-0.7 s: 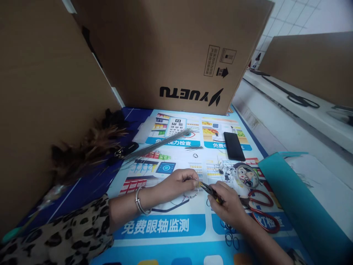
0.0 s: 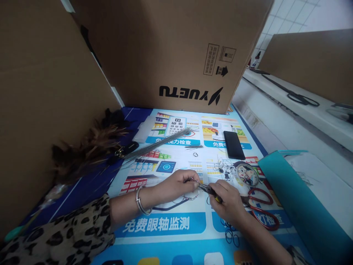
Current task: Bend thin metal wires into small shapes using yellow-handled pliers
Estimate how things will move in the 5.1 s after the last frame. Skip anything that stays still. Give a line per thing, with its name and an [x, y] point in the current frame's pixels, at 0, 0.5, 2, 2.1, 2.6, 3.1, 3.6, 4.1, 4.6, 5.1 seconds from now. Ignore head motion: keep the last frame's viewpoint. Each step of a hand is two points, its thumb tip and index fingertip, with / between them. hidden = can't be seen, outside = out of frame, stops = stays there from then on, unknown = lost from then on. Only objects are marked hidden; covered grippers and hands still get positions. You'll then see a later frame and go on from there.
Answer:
yellow and black pliers: [210, 191] [210, 191] [210, 193] [210, 193] [215, 189] [217, 191] [217, 190] stops
small thin metal wire piece: [197, 184] [197, 183] [197, 183] [197, 183] [198, 179] [198, 180] [198, 178] [198, 178] stops
left hand: [199, 184]/[198, 188] [199, 185]/[198, 188] [200, 186]/[198, 188] [200, 186]/[199, 188] [198, 180]/[197, 185] [197, 179]/[197, 181] [198, 177]/[197, 182] [198, 176]/[197, 181] [199, 174]/[198, 182] [198, 172]/[198, 181]
right hand: [213, 194]/[208, 188] [212, 196]/[207, 188] [210, 197]/[206, 193] [211, 198]/[206, 192] [216, 192]/[213, 186] [220, 194]/[215, 188] [219, 193]/[214, 188] [217, 193]/[214, 193] stops

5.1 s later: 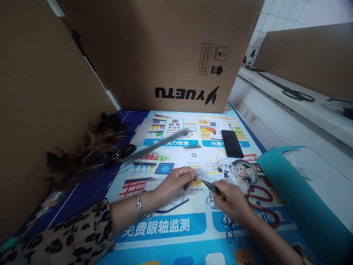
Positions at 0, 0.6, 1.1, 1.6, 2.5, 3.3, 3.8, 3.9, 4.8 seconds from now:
left hand: [196, 172]/[196, 181] [197, 174]/[199, 181] [196, 172]/[198, 182] [195, 171]/[197, 178] [199, 187]/[204, 185] [200, 179]/[199, 184] stops
right hand: [216, 193]/[215, 194] [215, 192]/[215, 194] [215, 193]/[215, 194] [216, 193]/[215, 195] [213, 194]/[215, 198] [214, 192]/[213, 195] [214, 193]/[212, 195] [214, 193]/[212, 194] [213, 194]/[209, 187]

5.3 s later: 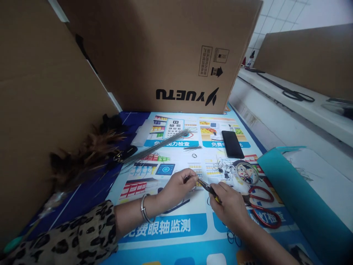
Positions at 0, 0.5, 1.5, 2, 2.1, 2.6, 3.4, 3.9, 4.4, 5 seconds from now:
right hand: [213, 195]/[210, 188] [213, 194]/[209, 187] [212, 195]/[213, 198] [214, 195]/[210, 188] [215, 195]/[210, 187] [215, 196]/[210, 186] [215, 195]/[212, 192] [213, 194]/[213, 197] [212, 196]/[211, 198] [210, 196]/[207, 195]

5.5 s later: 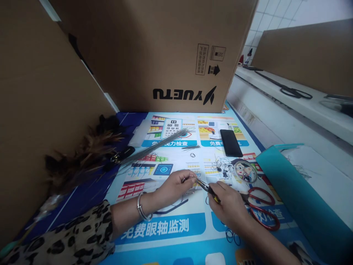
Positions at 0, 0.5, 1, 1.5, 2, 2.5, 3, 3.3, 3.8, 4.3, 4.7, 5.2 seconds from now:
yellow and black pliers: [208, 189] [208, 189] [207, 189] [204, 180] [192, 161] [188, 156] [185, 153] [187, 155] stops
small thin metal wire piece: [195, 177] [195, 177] [194, 176] [191, 168] [179, 151] [175, 146] [173, 144] [175, 146] stops
left hand: [197, 179]/[198, 184] [195, 178]/[195, 185] [194, 179]/[195, 182] [190, 169]/[192, 173] [178, 152]/[181, 156] [175, 147]/[177, 151] [172, 145]/[176, 146] [174, 147]/[178, 150] [175, 149]/[178, 151] [174, 149]/[178, 151] [175, 148]/[178, 151] [177, 149]/[177, 153]
right hand: [212, 194]/[208, 188] [213, 194]/[207, 186] [211, 194]/[206, 188] [206, 184]/[202, 179] [196, 165]/[194, 162] [190, 160]/[190, 159] [188, 157]/[187, 156] [190, 160]/[190, 159] [191, 162]/[190, 161] [192, 163]/[190, 161] [192, 162]/[188, 161] [190, 161]/[186, 160]

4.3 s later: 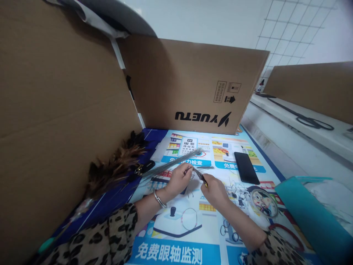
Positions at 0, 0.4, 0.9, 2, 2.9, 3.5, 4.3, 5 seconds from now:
yellow and black pliers: [202, 177] [202, 177] [203, 177] [202, 177] [202, 178] [202, 177] [209, 175] [205, 176]
small thin metal wire piece: [192, 168] [193, 167] [194, 168] [194, 171] [193, 171] [194, 171] [197, 183] [194, 181]
left hand: [191, 169]/[194, 171] [192, 168]/[195, 171] [194, 170]/[194, 174] [194, 172]/[194, 175] [194, 172]/[194, 174] [194, 172]/[194, 175] [194, 180]/[195, 182] [193, 178]/[193, 182]
right hand: [206, 184]/[204, 182] [206, 184]/[202, 182] [205, 183]/[201, 181] [208, 183]/[205, 179] [207, 183]/[205, 180] [207, 183]/[205, 180] [208, 180]/[206, 176] [205, 180]/[202, 169]

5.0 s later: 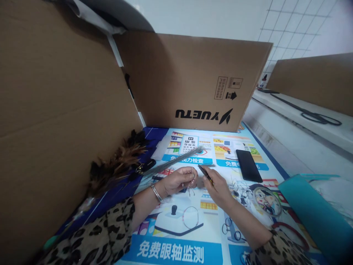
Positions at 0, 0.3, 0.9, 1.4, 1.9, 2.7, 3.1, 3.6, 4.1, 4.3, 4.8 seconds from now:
small thin metal wire piece: [195, 179] [194, 175] [195, 171] [195, 170] stops
left hand: [194, 176]/[194, 180] [195, 173]/[194, 176] [195, 170]/[195, 172] stops
right hand: [207, 179]/[203, 167] [207, 178]/[205, 175] [208, 178]/[208, 177] [210, 175]/[211, 175] [210, 176]/[211, 175] [210, 177]/[211, 176] stops

